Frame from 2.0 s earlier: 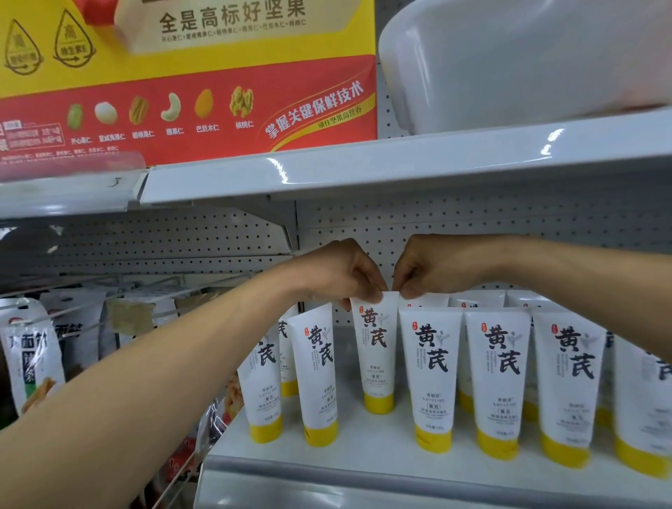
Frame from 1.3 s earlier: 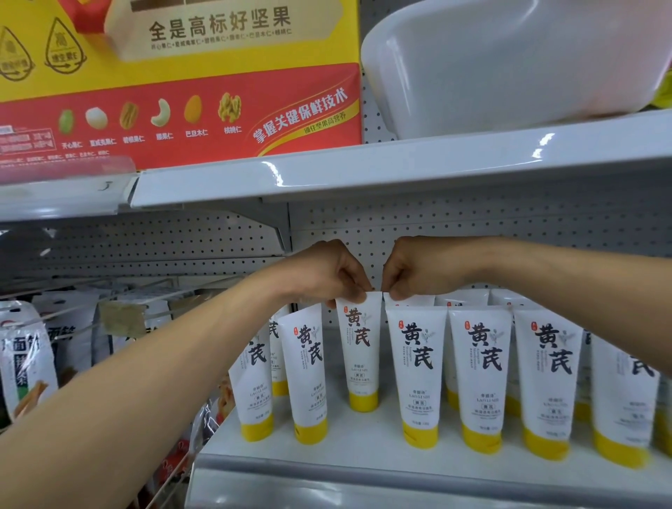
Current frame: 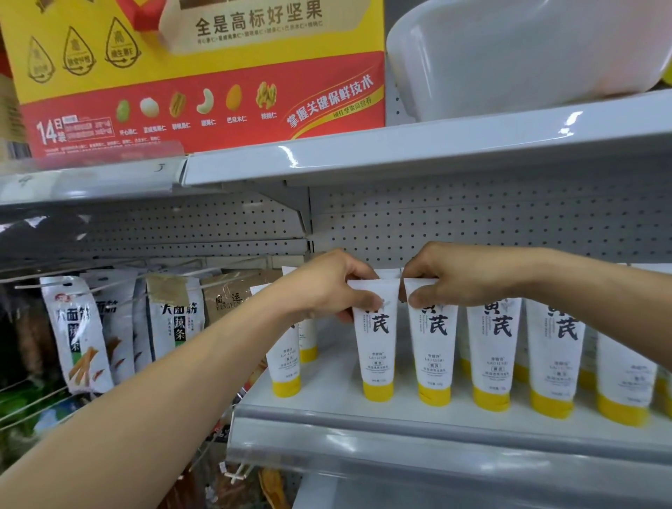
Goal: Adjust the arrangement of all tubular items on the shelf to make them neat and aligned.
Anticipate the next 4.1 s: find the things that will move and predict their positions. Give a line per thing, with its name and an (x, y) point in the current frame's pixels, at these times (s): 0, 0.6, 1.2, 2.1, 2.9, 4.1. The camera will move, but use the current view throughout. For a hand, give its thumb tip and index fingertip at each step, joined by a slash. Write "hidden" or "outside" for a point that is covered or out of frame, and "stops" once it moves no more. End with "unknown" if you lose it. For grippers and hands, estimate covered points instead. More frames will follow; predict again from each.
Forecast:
white tube with yellow cap: (306, 331) (306, 331) (306, 331) (320, 316) (330, 319) (329, 322)
white tube with yellow cap: (282, 355) (282, 355) (282, 355) (282, 355) (282, 355) (279, 336)
left hand: (380, 302)/(383, 296) (379, 302)/(384, 297) (316, 237)/(317, 233) (329, 275)/(335, 274) (340, 276)/(346, 273) (302, 378)/(267, 336)
right hand: (405, 300)/(419, 307) (404, 300)/(422, 305) (390, 253)/(392, 261) (351, 268)/(369, 276) (348, 265)/(355, 282) (366, 423)/(358, 376)

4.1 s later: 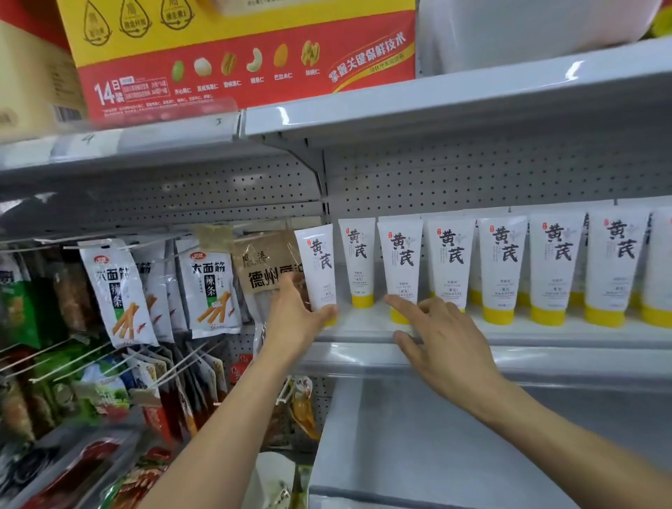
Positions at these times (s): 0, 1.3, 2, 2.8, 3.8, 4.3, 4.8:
white tube with yellow cap: (359, 262) (359, 262) (357, 221) (367, 241) stops
white tube with yellow cap: (319, 272) (355, 270) stops
left hand: (339, 308)/(305, 277) (336, 288)/(327, 256) (333, 232)/(342, 222) (306, 222)/(307, 230) (420, 332)/(406, 299) (421, 314)/(421, 290) (422, 313)/(424, 288)
right hand: (397, 337)/(388, 303) (396, 328)/(381, 295) (401, 330)/(384, 299) (397, 331)/(383, 298) (451, 336)/(448, 319) (445, 314)/(434, 292) (460, 325)/(435, 296)

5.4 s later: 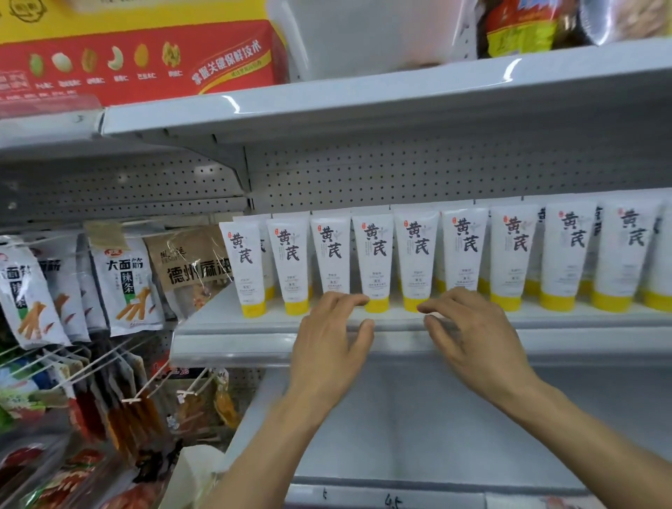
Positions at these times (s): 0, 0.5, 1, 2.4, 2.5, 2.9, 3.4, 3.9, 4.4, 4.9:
white tube with yellow cap: (663, 257) (663, 257) (663, 257) (663, 257) (663, 257) (663, 257) (671, 251) (667, 250) outside outside
left hand: (371, 319)/(368, 300) (385, 209)/(377, 178) (430, 207)/(425, 198) (597, 292)/(574, 253) (599, 293)/(576, 253) (596, 298)/(573, 271) (655, 285)/(608, 275) (641, 282)/(603, 272) (586, 282)/(539, 263) (606, 250)/(568, 226)
right hand: (428, 317)/(417, 315) (457, 200)/(448, 179) (455, 213)/(459, 221) (671, 264)/(670, 231) (671, 265)/(669, 234) outside (666, 298)/outside (664, 295)/outside (668, 285)/outside (663, 252)/outside

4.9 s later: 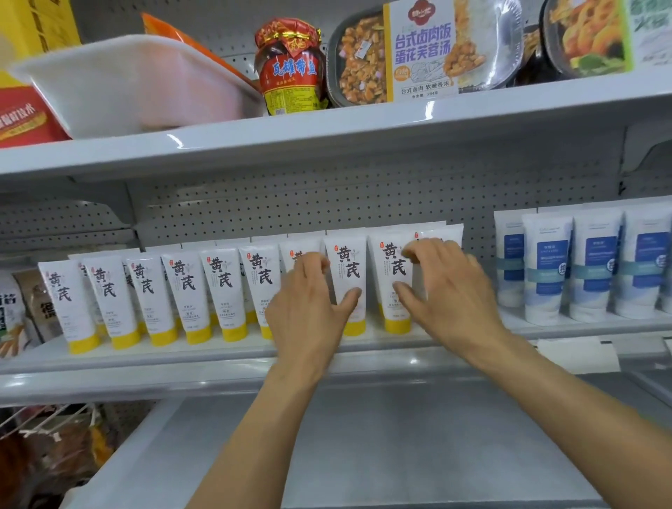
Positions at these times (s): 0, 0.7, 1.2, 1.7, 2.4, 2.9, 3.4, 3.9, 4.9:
white tube with blue label: (546, 269) (546, 269) (546, 269) (546, 269) (537, 265) (528, 266) (540, 267) stops
left hand: (357, 281)/(323, 261) (356, 280)/(349, 220) (358, 268)/(348, 214) (494, 313)/(490, 280) (567, 304)/(519, 281) (555, 306)/(519, 292) outside/(663, 301) outside outside
right hand: (397, 282)/(406, 254) (388, 254)/(380, 222) (386, 254)/(382, 217) (519, 311)/(510, 298) (600, 326)/(576, 292) (600, 326)/(574, 296) outside outside outside

